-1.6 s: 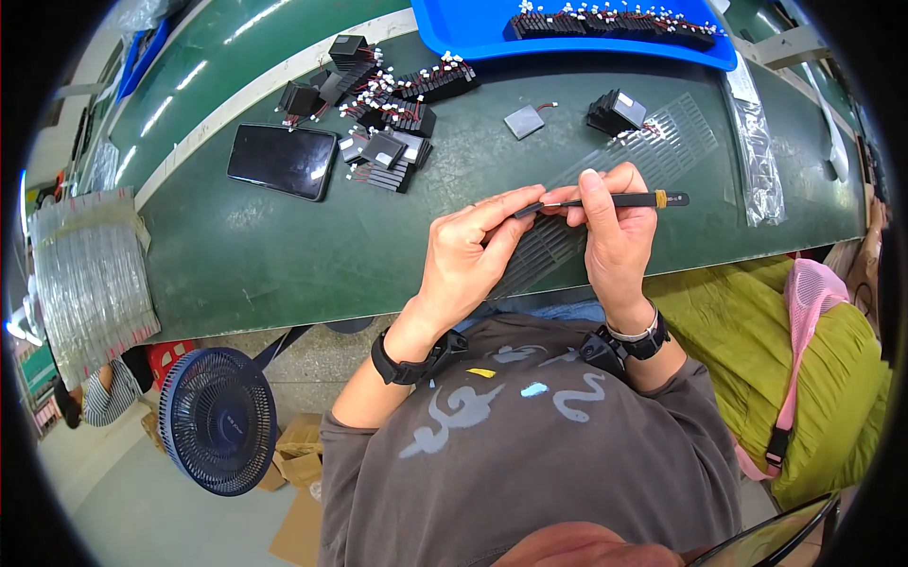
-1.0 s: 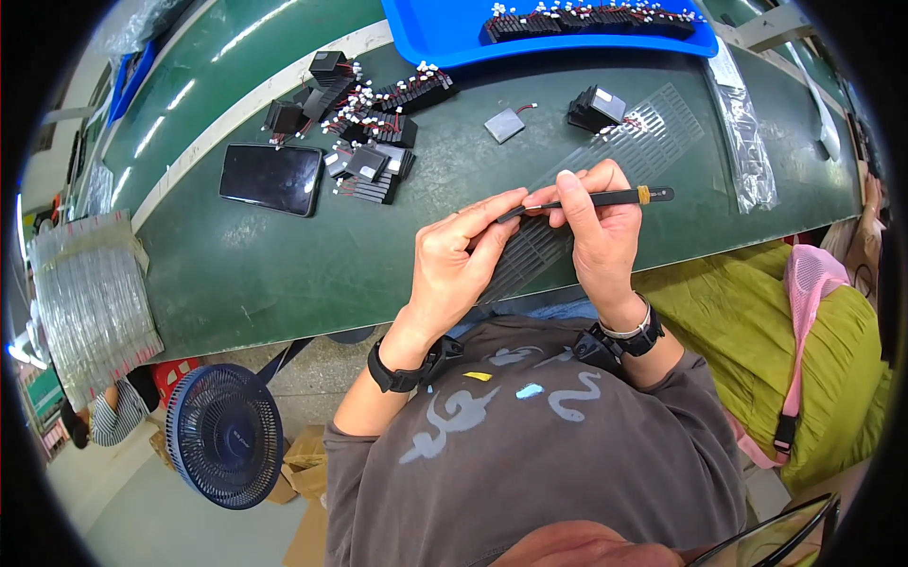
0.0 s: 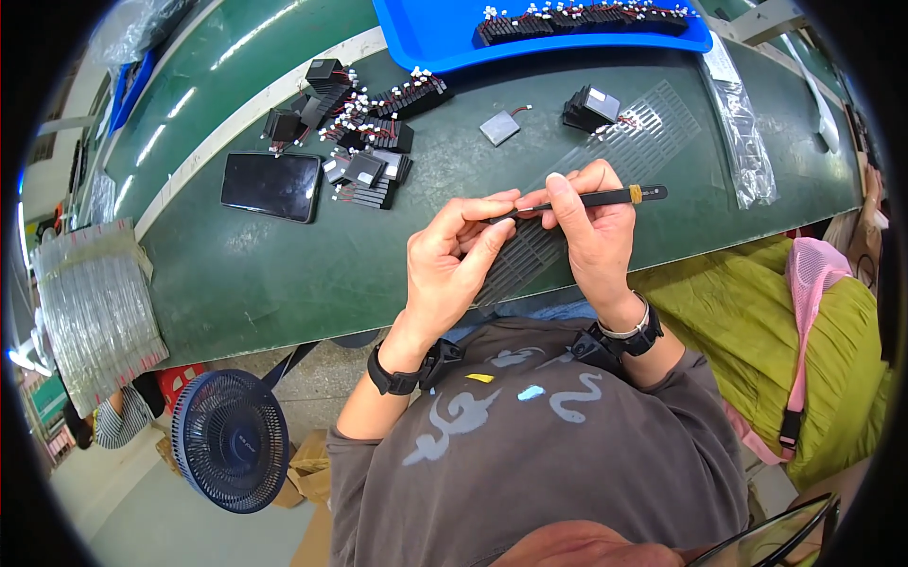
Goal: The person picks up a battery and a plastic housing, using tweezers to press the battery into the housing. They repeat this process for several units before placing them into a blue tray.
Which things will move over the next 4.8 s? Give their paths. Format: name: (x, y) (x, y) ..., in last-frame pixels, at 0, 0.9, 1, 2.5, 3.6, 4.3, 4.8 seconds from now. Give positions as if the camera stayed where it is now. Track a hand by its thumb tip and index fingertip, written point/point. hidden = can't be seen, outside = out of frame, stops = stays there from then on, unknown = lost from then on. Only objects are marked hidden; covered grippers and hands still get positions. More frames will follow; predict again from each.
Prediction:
black tweezers with yellow band: (602, 198) (542, 252) (560, 260) (575, 226) (623, 207) (623, 230) (609, 234)
small flat black battery: (502, 217) (488, 209) (488, 208) (616, 107) stops
small flat gray-faced battery: (499, 128) (499, 128) (499, 128) hidden (526, 227) (506, 221) (514, 217)
left hand: (502, 227)/(505, 206) (489, 224)/(477, 188) (489, 223)/(475, 182) (497, 180)/(504, 128) (531, 234)/(518, 167) (514, 228)/(516, 200) (519, 223)/(529, 201)
right hand: (554, 183)/(567, 199) (514, 239)/(503, 219) (521, 234)/(515, 214) (562, 205)/(556, 203) (590, 185)/(583, 173) (574, 239)/(574, 237) (559, 238)/(579, 244)

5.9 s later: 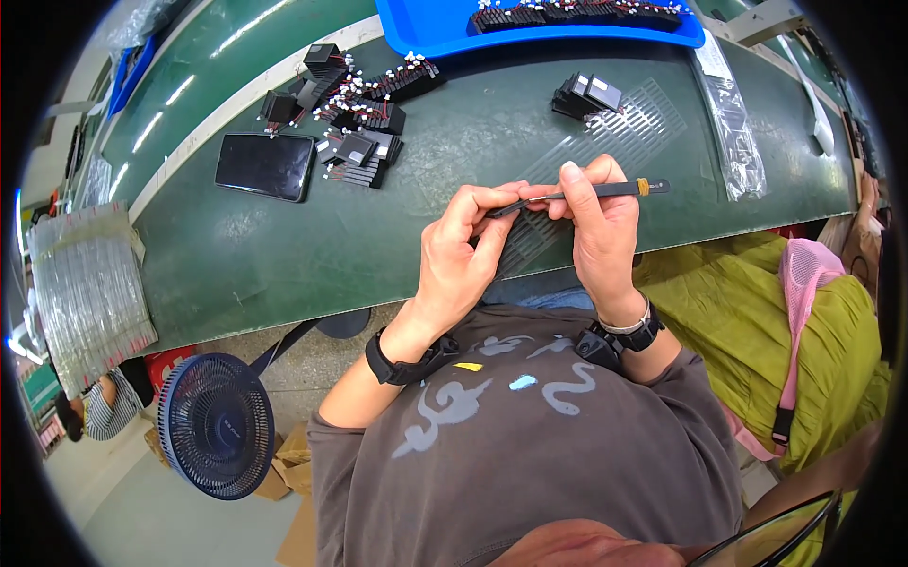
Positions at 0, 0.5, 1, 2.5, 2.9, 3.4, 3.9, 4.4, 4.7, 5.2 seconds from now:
black tweezers with yellow band: (604, 190) (599, 196) (599, 196) (599, 199) (536, 255) (693, 150) (629, 114) (602, 100) (614, 100) (632, 84)
small flat gray-faced battery: (505, 210) (502, 209) (505, 210) (503, 214) (517, 219) (634, 105) (596, 92) hidden hidden hidden
stack of black wired batteries: (585, 98) (585, 98) (585, 98) (585, 98) (585, 98) (585, 98) (579, 97) (580, 98) (579, 103) (562, 98)
left hand: (505, 214)/(508, 199) (508, 214)/(510, 198) (508, 214)/(510, 197) (511, 218)/(512, 201) (492, 217)/(481, 164) (509, 220)/(485, 153) (510, 218)/(518, 191) (513, 219)/(525, 206) (514, 221)/(526, 202) (551, 153)/(527, 77)
right hand: (569, 168)/(579, 194) (561, 175)/(571, 196) (559, 177)/(569, 195) (562, 182)/(566, 194) (514, 236)/(511, 223) (630, 109)/(630, 96) (589, 106)/(604, 87) (572, 110)/(600, 76) (570, 93)/(603, 72) (596, 71)/(604, 71)

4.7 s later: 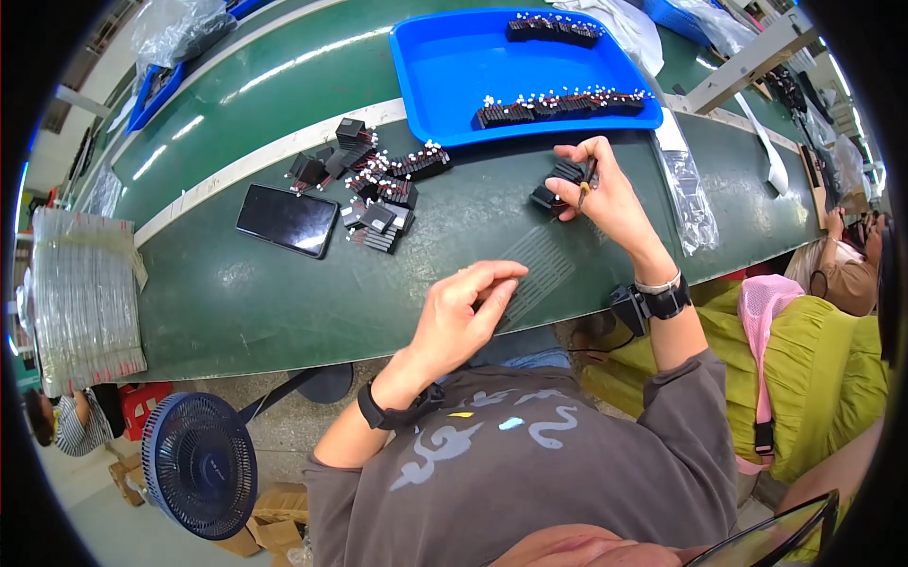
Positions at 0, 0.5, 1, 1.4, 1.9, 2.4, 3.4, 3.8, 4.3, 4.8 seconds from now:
black tweezers with yellow band: (586, 181) (601, 166) (575, 188) (577, 183) (570, 203) (582, 210) (596, 186) (532, 266) (523, 283) (523, 279)
stack of black wired batteries: (558, 186) (544, 181) (531, 192) (523, 190) (448, 47) (454, 43) (468, 35) stops
small bunch of black batteries: (377, 217) (377, 217) (377, 217) (377, 217) (377, 217) (377, 217) (377, 217) (377, 218) (494, 264) (494, 250)
left hand: (505, 284)/(514, 269) (534, 228)/(517, 165) (520, 211)/(525, 165) (526, 210)/(523, 179) (460, 61)/(450, 47) (478, 35)/(481, 29) (367, 251)/(347, 231) (394, 232)/(362, 191) (430, 280)/(407, 224) (376, 269)/(376, 219)
right hand: (551, 177)/(577, 158) (572, 157)/(578, 156) (550, 187)/(554, 184) (550, 176)/(552, 173) (547, 198)/(550, 196) (555, 207)/(557, 202) (565, 180)/(565, 180) (500, 266)/(503, 257) (483, 280)/(479, 242) (485, 270)/(477, 230)

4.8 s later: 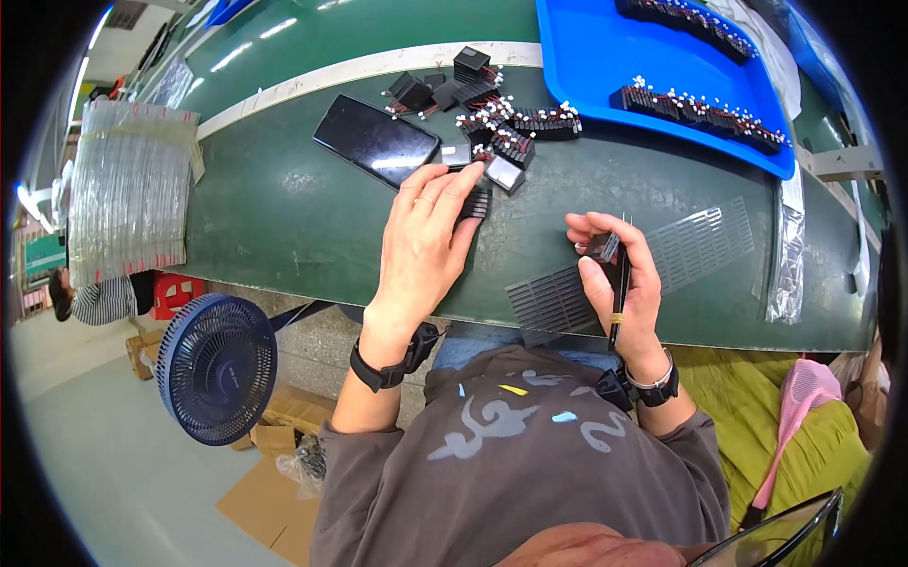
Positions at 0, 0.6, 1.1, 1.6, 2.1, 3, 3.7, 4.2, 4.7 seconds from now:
black tweezers with yellow band: (620, 288) (614, 284) (618, 288) (602, 297) (580, 292) (612, 289) (606, 289) (610, 284) (618, 287)
small bunch of black batteries: (603, 248) (597, 240) (601, 245) (590, 255) (565, 260) (564, 233) (562, 240) hidden hidden
thick stack of black batteries: (474, 204) (568, 220) (574, 234) (566, 243) (543, 256) (542, 235) (540, 238) (531, 237) (568, 239)
left hand: (466, 221)/(483, 170) (570, 239)/(567, 191) (562, 255)/(550, 183) (559, 267)/(558, 204) (555, 281)/(561, 238) (557, 257)/(549, 200) (557, 261)/(535, 182) (551, 253)/(543, 207) (569, 266)/(564, 204)
right hand: (584, 263)/(590, 218) (581, 258)/(586, 207) (581, 264)/(591, 203) (561, 275)/(578, 203) (548, 285)/(566, 207) (577, 261)/(584, 219) (568, 265)/(581, 257) (574, 257)/(576, 244) (575, 268)/(609, 254)

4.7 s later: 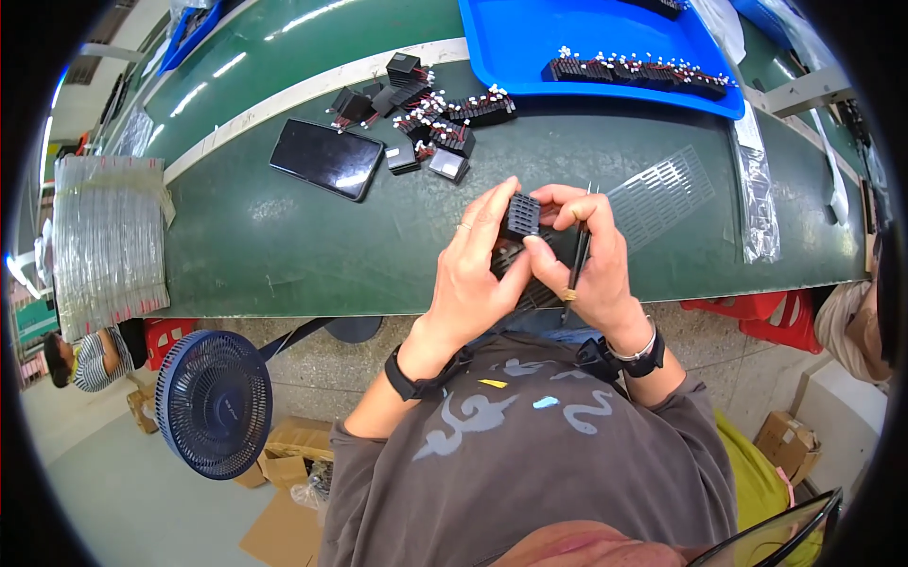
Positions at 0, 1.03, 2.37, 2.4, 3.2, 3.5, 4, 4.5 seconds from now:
black tweezers with yellow band: (579, 255) (575, 281) (572, 286) (572, 285) (637, 238) (631, 230) (617, 234) (627, 222)
thick stack of black batteries: (521, 217) (511, 251) (526, 243) (526, 242) (517, 233) (517, 225) (521, 225) (528, 234)
left hand: (528, 244)/(510, 184) (502, 268)/(504, 219) (527, 258)/(500, 169) (526, 257)/(503, 170) (536, 248)/(521, 172) (542, 239)/(529, 168) (542, 239)/(530, 167) (538, 250)/(532, 167)
right hand: (532, 244)/(563, 224) (525, 278)/(564, 269) (524, 268)/(550, 257) (524, 269)/(550, 257) (593, 221)/(600, 223) (583, 233)/(594, 240) (570, 238)/(586, 245) (602, 206)/(602, 233)

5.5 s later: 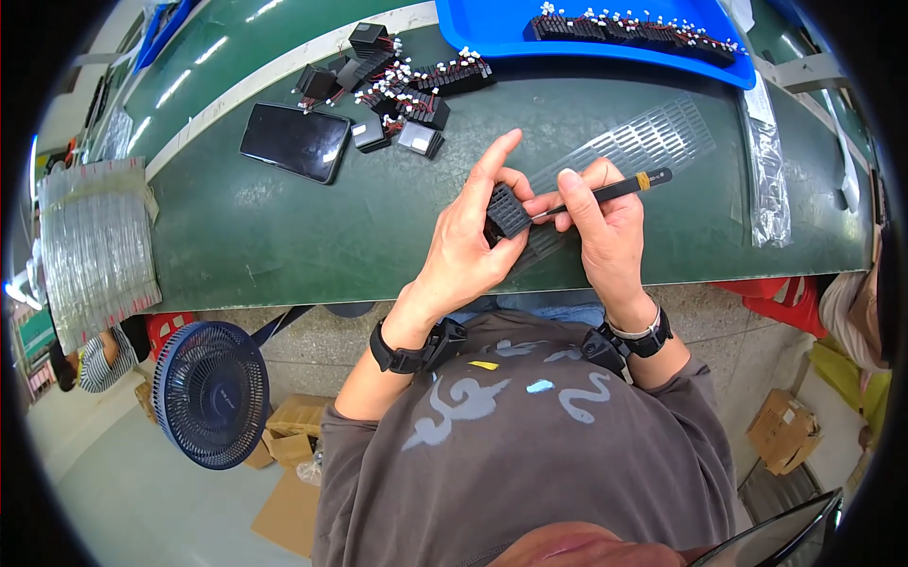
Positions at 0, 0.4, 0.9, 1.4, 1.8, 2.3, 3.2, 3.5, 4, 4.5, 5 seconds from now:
black tweezers with yellow band: (610, 191) (610, 193) (617, 238) (617, 243) (619, 229) (585, 241) (593, 232) (592, 237) (590, 219) (629, 210) (611, 207)
thick stack of black batteries: (506, 211) (506, 212) (505, 209) (498, 204) (485, 196) (487, 195) (496, 219) (502, 228) (473, 192) (491, 199) (496, 202)
small flat black battery: hidden hidden hidden hidden hidden hidden (539, 202) (535, 203) (561, 168) (568, 177) (568, 177)
left hand: (521, 228)/(512, 136) (519, 229)/(510, 135) (522, 227)/(504, 132) (523, 220)/(495, 126) (524, 214)/(478, 120) (518, 219)/(473, 124) (520, 230)/(526, 174) (523, 235)/(537, 187) (512, 200)/(479, 128) (522, 215)/(513, 157) (521, 215)/(521, 159)
right hand: (567, 176)/(574, 203) (560, 180)/(570, 203) (563, 210)/(574, 216) (560, 238)/(561, 231) (577, 215)/(570, 207) (538, 213)/(546, 191) (532, 225)/(561, 205) (536, 221)/(564, 207) (565, 183)/(578, 178) (577, 212)/(581, 209) (561, 203)/(583, 213)

